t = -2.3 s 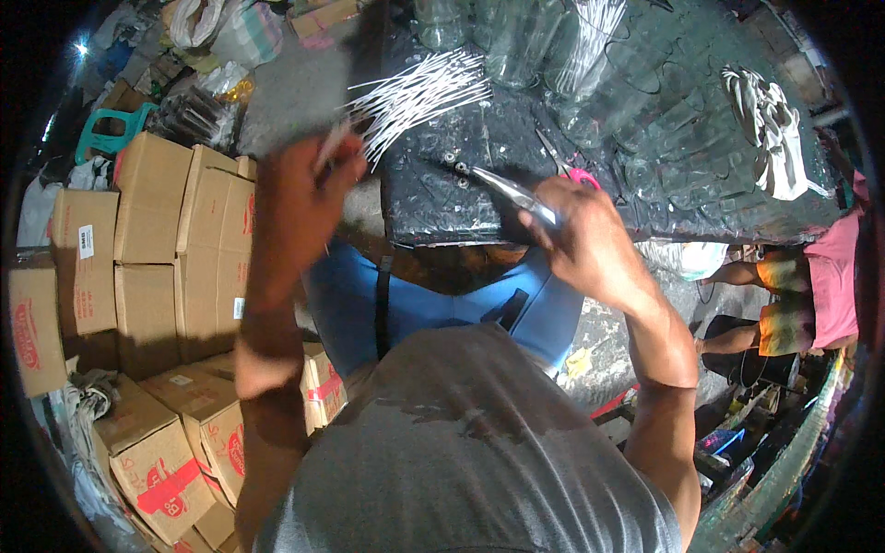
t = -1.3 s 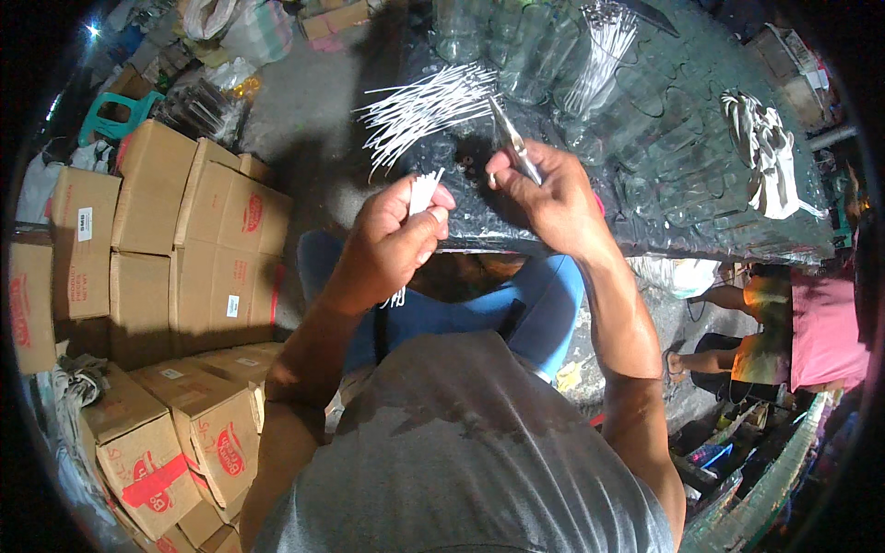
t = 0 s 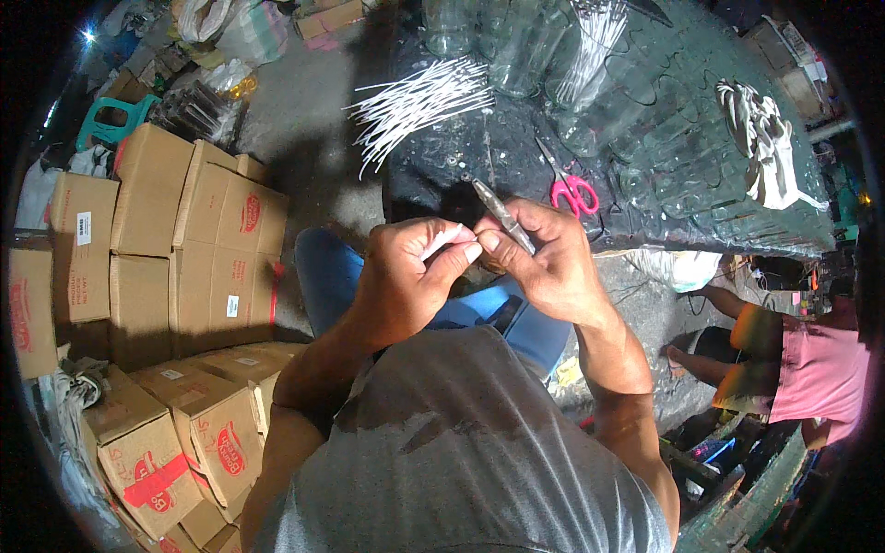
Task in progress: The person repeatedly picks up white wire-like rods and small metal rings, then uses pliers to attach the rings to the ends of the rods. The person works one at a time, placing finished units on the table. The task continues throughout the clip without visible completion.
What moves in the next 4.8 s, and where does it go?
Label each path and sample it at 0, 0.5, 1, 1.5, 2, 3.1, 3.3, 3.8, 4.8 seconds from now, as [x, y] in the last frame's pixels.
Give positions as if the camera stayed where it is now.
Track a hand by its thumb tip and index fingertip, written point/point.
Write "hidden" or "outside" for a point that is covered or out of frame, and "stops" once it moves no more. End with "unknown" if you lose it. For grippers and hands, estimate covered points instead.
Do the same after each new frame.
metal needle-nose pliers: [506, 220] [528, 200] [527, 205] [526, 205] [508, 219] [490, 247] [508, 184] [450, 170] [470, 198]
small bundle of white rods: [422, 263] [417, 261] [417, 256] [414, 252] [390, 248] [405, 265] [345, 231] [362, 87] [409, 238]
thin white rod: [456, 246] [458, 244] [459, 241] [456, 235] [431, 229] [438, 248] [413, 175] hidden hidden
small metal ring: hidden [469, 233] [467, 227] [464, 223] [438, 213] [449, 231] [452, 158] hidden hidden
left hand: [471, 248]/[472, 242] [457, 249]/[467, 250] [458, 244]/[468, 245] [457, 238]/[463, 240] [430, 239]/[433, 206] [437, 248]/[441, 231] [374, 219]/[366, 211] [383, 84]/[376, 78] [430, 229]/[443, 235]
right hand: [488, 237]/[487, 230] [481, 231]/[475, 220] [482, 224]/[473, 220] [476, 224]/[470, 221] [496, 238]/[527, 245] [486, 266]/[510, 250] [522, 206]/[537, 194] [484, 193]/[479, 171] [465, 215]/[470, 205]

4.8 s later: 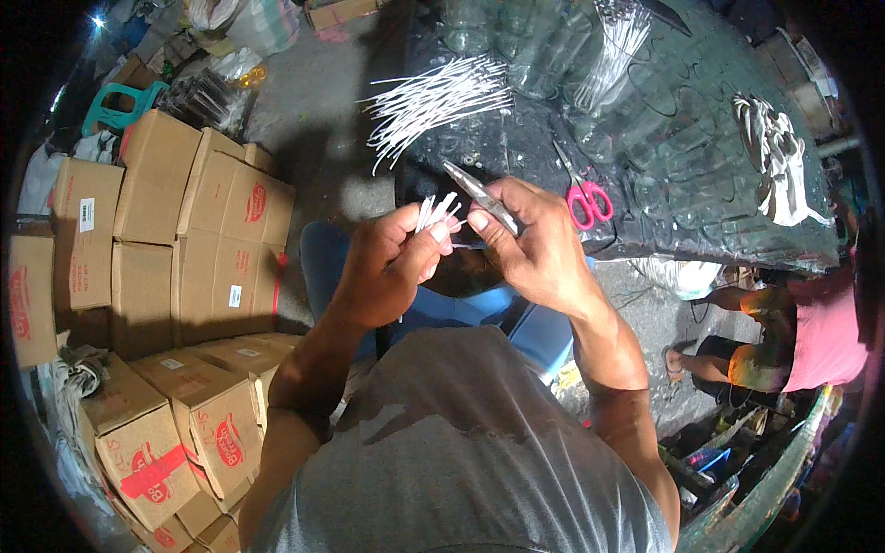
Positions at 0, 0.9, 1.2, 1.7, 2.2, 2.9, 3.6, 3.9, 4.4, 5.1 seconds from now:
metal needle-nose pliers: [484, 199] [526, 184] [524, 189] [521, 211] [510, 225] [493, 226] [553, 146] [509, 143] [468, 134] [471, 211]
small bundle of white rods: [420, 238] [424, 249] [423, 249] [424, 253] [406, 245] [411, 243] [336, 193] [365, 125] [392, 218] [421, 251]
thin white rod: [451, 228] [460, 232] [460, 233] [458, 229] [436, 214] [442, 216] [456, 128] hidden hidden hidden
small metal ring: hidden [472, 218] [471, 221] [466, 219] [444, 202] [450, 204] [514, 108] hidden hidden hidden
left hand: [442, 229]/[454, 236] [460, 229]/[468, 237] [459, 232]/[468, 240] [455, 224]/[463, 228] [434, 212]/[439, 212] [442, 211]/[451, 215] [364, 181]/[360, 181] [393, 116]/[384, 113] [413, 202]/[421, 208] [455, 236]/[463, 237]
right hand: [479, 216]/[484, 206] [480, 216]/[477, 210] [479, 218]/[476, 215] [474, 224]/[476, 215] [510, 249]/[551, 251] [489, 262]/[529, 244] [563, 174]/[577, 174] [523, 173]/[524, 159] [493, 159]/[493, 143] [474, 227]/[480, 219]

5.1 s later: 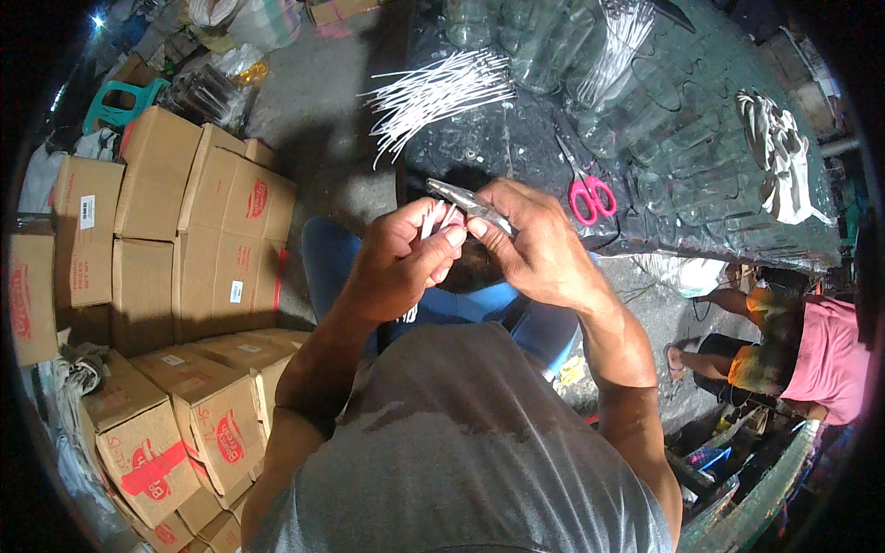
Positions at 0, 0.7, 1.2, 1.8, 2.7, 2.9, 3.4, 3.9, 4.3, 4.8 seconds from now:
metal needle-nose pliers: [473, 206] [518, 180] [514, 186] [502, 209] [491, 220] [491, 223] [550, 130] [451, 149] [452, 145] [472, 164]
small bundle of white rods: [423, 246] [426, 251] [424, 252] [420, 248] [415, 242] [419, 242] [358, 174] [374, 197] [406, 242] [408, 250]
thin white rod: hidden [462, 227] [457, 225] [448, 215] [438, 218] [446, 223] [453, 119] hidden hidden hidden
small metal ring: hidden [471, 216] [465, 214] [453, 204] [440, 209] [452, 215] [518, 95] hidden hidden hidden
left hand: [457, 230]/[465, 232] [460, 226]/[468, 234] [455, 223]/[464, 231] [444, 213]/[453, 217] [442, 217]/[449, 197] [449, 225]/[456, 206] [388, 164]/[382, 164] [403, 158]/[403, 159] [432, 213]/[445, 207] [430, 224]/[432, 220]
right hand: [476, 222]/[482, 214] [480, 214]/[474, 211] [476, 218]/[470, 212] [476, 222]/[471, 188] [494, 248]/[531, 233] [487, 247]/[520, 226] [564, 162]/[571, 157] [493, 164]/[490, 148] [481, 163]/[480, 143] [456, 198]/[450, 187]

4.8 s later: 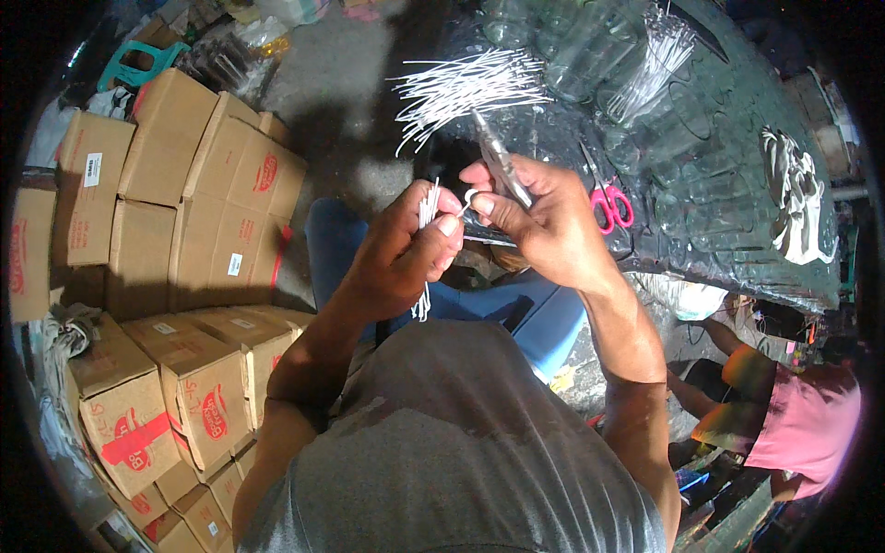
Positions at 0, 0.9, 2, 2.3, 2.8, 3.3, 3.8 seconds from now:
metal needle-nose pliers: [501, 163] [511, 178] [494, 194] [496, 209] [492, 207] [542, 182] [593, 153]
small bundle of white rods: [425, 243] [424, 237] [414, 230] [416, 227] [422, 231] [397, 233] hidden
thin white rod: [460, 212] [458, 207] [437, 198] [442, 192] [447, 199] [471, 191] hidden
small metal ring: [470, 196] [465, 198] [442, 189] [447, 182] [453, 188] [510, 157] hidden
left hand: [450, 219]/[453, 215] [451, 210]/[455, 220] [435, 195]/[439, 208] [440, 194]/[441, 207] [447, 201]/[446, 213] [428, 223]/[427, 226] [445, 99]/[424, 87]
right hand: [480, 196]/[475, 184] [474, 201]/[476, 195] [489, 220]/[522, 211] [505, 237]/[542, 235] [489, 238]/[535, 231] [529, 210]/[574, 223] [591, 190]/[597, 193]

